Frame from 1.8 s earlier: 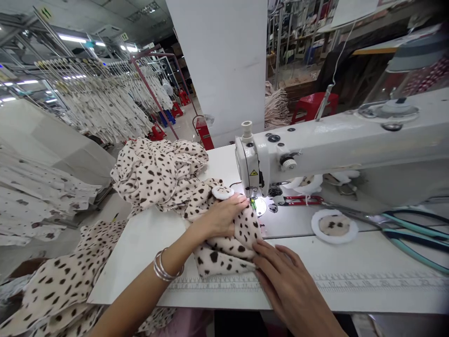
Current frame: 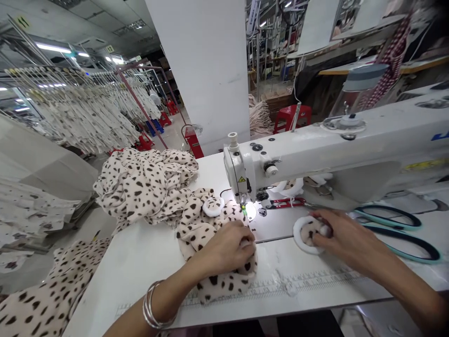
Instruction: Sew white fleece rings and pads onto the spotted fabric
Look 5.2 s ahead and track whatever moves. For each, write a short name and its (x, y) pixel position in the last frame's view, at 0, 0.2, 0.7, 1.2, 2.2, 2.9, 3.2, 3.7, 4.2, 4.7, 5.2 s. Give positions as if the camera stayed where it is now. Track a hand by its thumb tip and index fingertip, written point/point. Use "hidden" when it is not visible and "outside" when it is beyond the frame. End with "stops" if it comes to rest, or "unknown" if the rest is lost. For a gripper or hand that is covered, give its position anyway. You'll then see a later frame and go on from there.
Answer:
spotted fabric piece: (214, 248) (218, 253) (215, 248) (219, 249) (208, 234) (206, 234) (206, 234) (206, 235) (204, 233) (205, 227) (206, 225)
white fleece ring pad: (311, 234) (296, 225) (239, 234) (240, 243) (250, 245) (249, 238) (250, 239) (248, 236) (242, 235) (241, 221) (241, 221)
left hand: (256, 243)/(257, 245) (261, 238)/(256, 219) (239, 232)/(239, 229) (240, 239)/(236, 240) (244, 242)/(250, 245) (249, 241)/(251, 241) (247, 239)/(250, 238) (247, 239)/(251, 235) (241, 239)/(249, 234) (238, 223)/(248, 220) (238, 224)/(246, 219)
right hand: (318, 232)/(314, 221) (290, 230)/(289, 228) (253, 279)/(248, 278) (258, 276)/(257, 284) (262, 273)/(256, 283) (262, 258)/(252, 263) (260, 258)/(251, 263) (261, 261)/(254, 269) (262, 255)/(251, 257) (260, 232)/(249, 235) (260, 231)/(247, 231)

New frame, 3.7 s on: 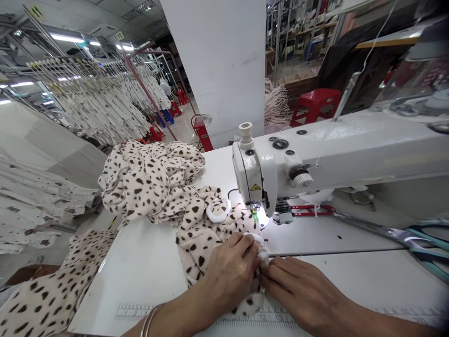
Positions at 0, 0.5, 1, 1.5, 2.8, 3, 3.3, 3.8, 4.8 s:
spotted fabric piece: (209, 243) (206, 240) (208, 232) (209, 230) (209, 232) (209, 229) (211, 230) (210, 234) (210, 230)
white fleece ring pad: (258, 248) (250, 246) (249, 228) (250, 228) (250, 228) (249, 221) (248, 221) (247, 221) (245, 219)
red thread snips: (309, 211) (309, 211) (309, 211) (309, 211) (309, 211) (309, 211) (304, 210) (298, 210) (278, 223)
left hand: (257, 253)/(262, 248) (249, 253)/(260, 247) (247, 231)/(258, 228) (246, 233)/(256, 227) (246, 227)/(255, 224) (251, 233)/(258, 232) (253, 238)/(262, 231) (256, 239)/(262, 234) (255, 238)/(257, 235)
right hand: (274, 284)/(263, 290) (275, 276)/(261, 274) (273, 247)/(259, 247) (274, 245)/(258, 241) (276, 246)/(258, 242) (274, 248)/(257, 242) (301, 213)/(286, 206) (308, 218)/(292, 221) (282, 215)/(292, 227)

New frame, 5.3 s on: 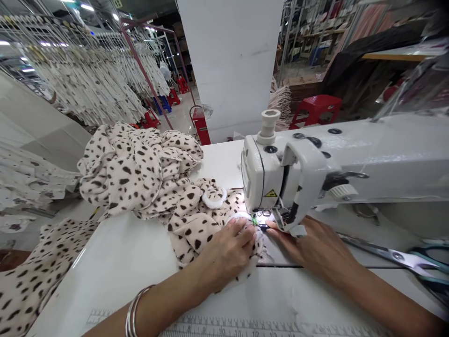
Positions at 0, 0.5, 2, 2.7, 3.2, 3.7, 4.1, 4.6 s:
spotted fabric piece: (203, 229) (202, 229) (208, 229) (205, 224) (201, 225) (190, 291) outside hidden
white fleece ring pad: (243, 222) (243, 219) (239, 212) (236, 208) (234, 209) (242, 285) (269, 311) outside
red thread snips: (270, 230) (276, 230) (314, 222) stops
left hand: (256, 243)/(255, 239) (250, 233)/(252, 235) (270, 275)/(257, 277) (244, 249)/(253, 244) (244, 249)/(252, 241) (244, 314)/(249, 307) (210, 291)/(198, 288) (155, 318)/(193, 239)
right hand: (274, 228)/(282, 232) (276, 224)/(291, 236) (274, 245)/(259, 238) (272, 266)/(250, 255) (273, 264)/(249, 260) (252, 276)/(264, 271) (260, 306)/(266, 296) outside

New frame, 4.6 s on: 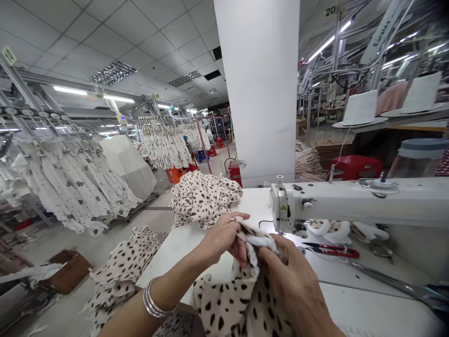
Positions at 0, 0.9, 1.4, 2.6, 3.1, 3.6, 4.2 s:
spotted fabric piece: (237, 295) (272, 308) (260, 322) (242, 322) (242, 284) (243, 289) (238, 289)
white fleece ring pad: (261, 245) (283, 275) (282, 324) (256, 310) (251, 276) (255, 288) (249, 289)
left hand: (244, 228)/(250, 219) (266, 266)/(244, 258) (236, 284)/(226, 280) (226, 258)/(228, 261) (230, 221)/(233, 228) (236, 234)/(240, 241) (216, 240)/(223, 245)
right hand: (271, 258)/(257, 251) (286, 298)/(285, 301) (272, 324)/(269, 284) (258, 335)/(262, 307) unknown

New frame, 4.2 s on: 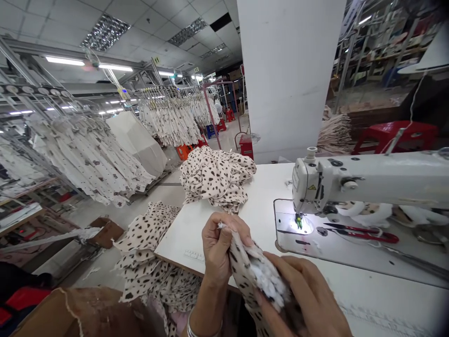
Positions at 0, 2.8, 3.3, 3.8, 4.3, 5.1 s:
spotted fabric piece: hidden (208, 181) (233, 183) (286, 252) (312, 271) (292, 279)
left hand: (227, 227)/(236, 232) (209, 177)/(207, 179) (254, 193)/(248, 206) (255, 242)/(264, 245) (264, 232)/(268, 231) (239, 246)/(247, 256)

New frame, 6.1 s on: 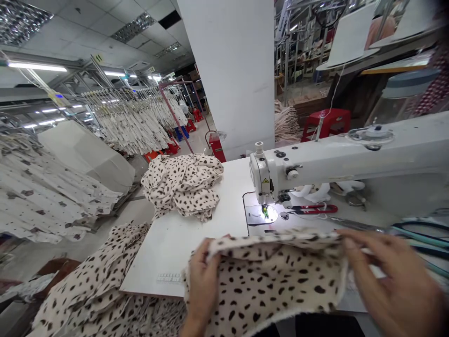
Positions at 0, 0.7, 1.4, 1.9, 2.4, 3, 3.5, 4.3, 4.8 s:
spotted fabric piece: (270, 279) (220, 237) (230, 236) (228, 237) (222, 244) (223, 248) (222, 247) (228, 244) (232, 240)
left hand: (218, 247)/(227, 247) (241, 225)/(252, 219) (252, 218)/(257, 204) (260, 242)/(257, 246) (263, 239)/(264, 232) (269, 263)/(269, 242) (269, 264)/(267, 247) (260, 223)/(269, 220) (261, 227)/(272, 221)
right hand: (340, 247)/(333, 236) (257, 273)/(240, 263) (280, 272)/(264, 268) (282, 292)/(269, 286) (284, 292)/(273, 299) (277, 296)/(274, 273) unknown

